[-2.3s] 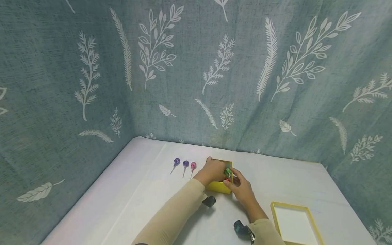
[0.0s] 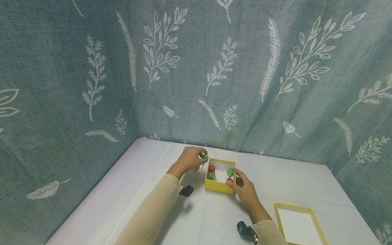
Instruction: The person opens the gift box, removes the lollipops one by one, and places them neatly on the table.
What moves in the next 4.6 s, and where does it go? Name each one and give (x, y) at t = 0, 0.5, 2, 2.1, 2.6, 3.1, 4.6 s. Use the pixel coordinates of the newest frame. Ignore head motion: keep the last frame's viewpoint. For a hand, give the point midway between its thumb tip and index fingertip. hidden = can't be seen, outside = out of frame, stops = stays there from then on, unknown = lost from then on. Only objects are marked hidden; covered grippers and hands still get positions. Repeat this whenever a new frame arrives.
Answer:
green lollipop: (205, 157) (191, 156) (170, 158) stops
left hand: (202, 157) (188, 155) (167, 157) (167, 157) (167, 157) (167, 155) (218, 162)

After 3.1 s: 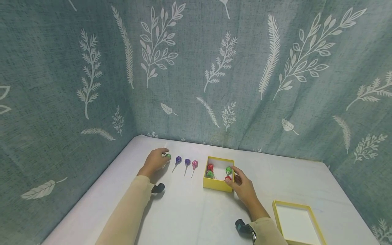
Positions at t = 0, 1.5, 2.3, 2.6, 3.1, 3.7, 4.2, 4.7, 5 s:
green lollipop: (229, 170) (229, 170) (229, 170) (229, 168) (228, 167) (227, 167) (227, 164) (224, 159) (219, 157)
left hand: (165, 153) (216, 160) (226, 170) (226, 172) (224, 171) (223, 171) (225, 165) (222, 160) (217, 158)

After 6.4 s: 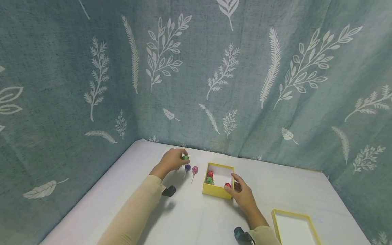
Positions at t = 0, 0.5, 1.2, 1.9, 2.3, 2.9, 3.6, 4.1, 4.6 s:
green lollipop: (185, 157) (173, 155) (160, 155) (159, 157) stops
left hand: (184, 158) (171, 156) (158, 156) (157, 157) (155, 157) (155, 154) (174, 153) (200, 161) (219, 173)

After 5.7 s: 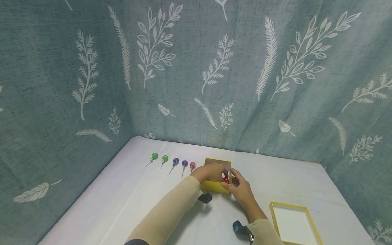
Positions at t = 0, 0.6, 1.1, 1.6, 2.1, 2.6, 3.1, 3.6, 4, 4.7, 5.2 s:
red lollipop: (226, 180) (224, 172) (223, 172) (221, 167) (214, 162) (203, 164) (192, 172) (188, 181) (188, 183) (187, 186) (187, 188)
left hand: (221, 181) (220, 171) (220, 171) (217, 168) (210, 163) (199, 165) (189, 173) (184, 182) (184, 185) (183, 187) (183, 179)

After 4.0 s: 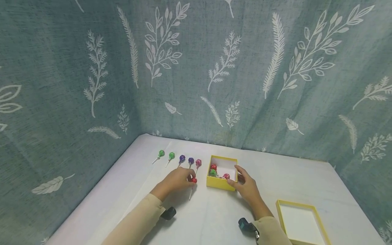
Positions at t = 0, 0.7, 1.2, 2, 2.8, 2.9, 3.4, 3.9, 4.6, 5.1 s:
pink lollipop: (226, 176) (226, 176) (226, 176) (226, 176) (227, 176) (227, 176) (228, 176) (228, 174) (227, 163) (223, 158)
left hand: (190, 182) (189, 184) (189, 176) (217, 169) (224, 174) (225, 175) (224, 176) (225, 174) (224, 163) (221, 158)

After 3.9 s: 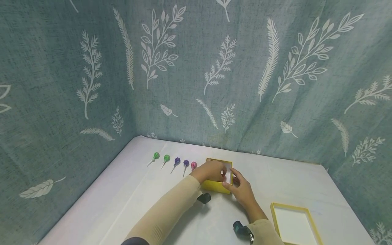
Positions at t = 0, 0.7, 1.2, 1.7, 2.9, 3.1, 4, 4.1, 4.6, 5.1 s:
pink lollipop: (224, 177) (222, 165) (219, 161) (207, 161) (179, 173) (178, 175) (178, 179) (177, 180) (178, 182) hidden
left hand: (220, 177) (220, 165) (216, 161) (205, 163) (179, 175) (177, 177) (176, 180) (176, 180) (176, 175) (191, 170)

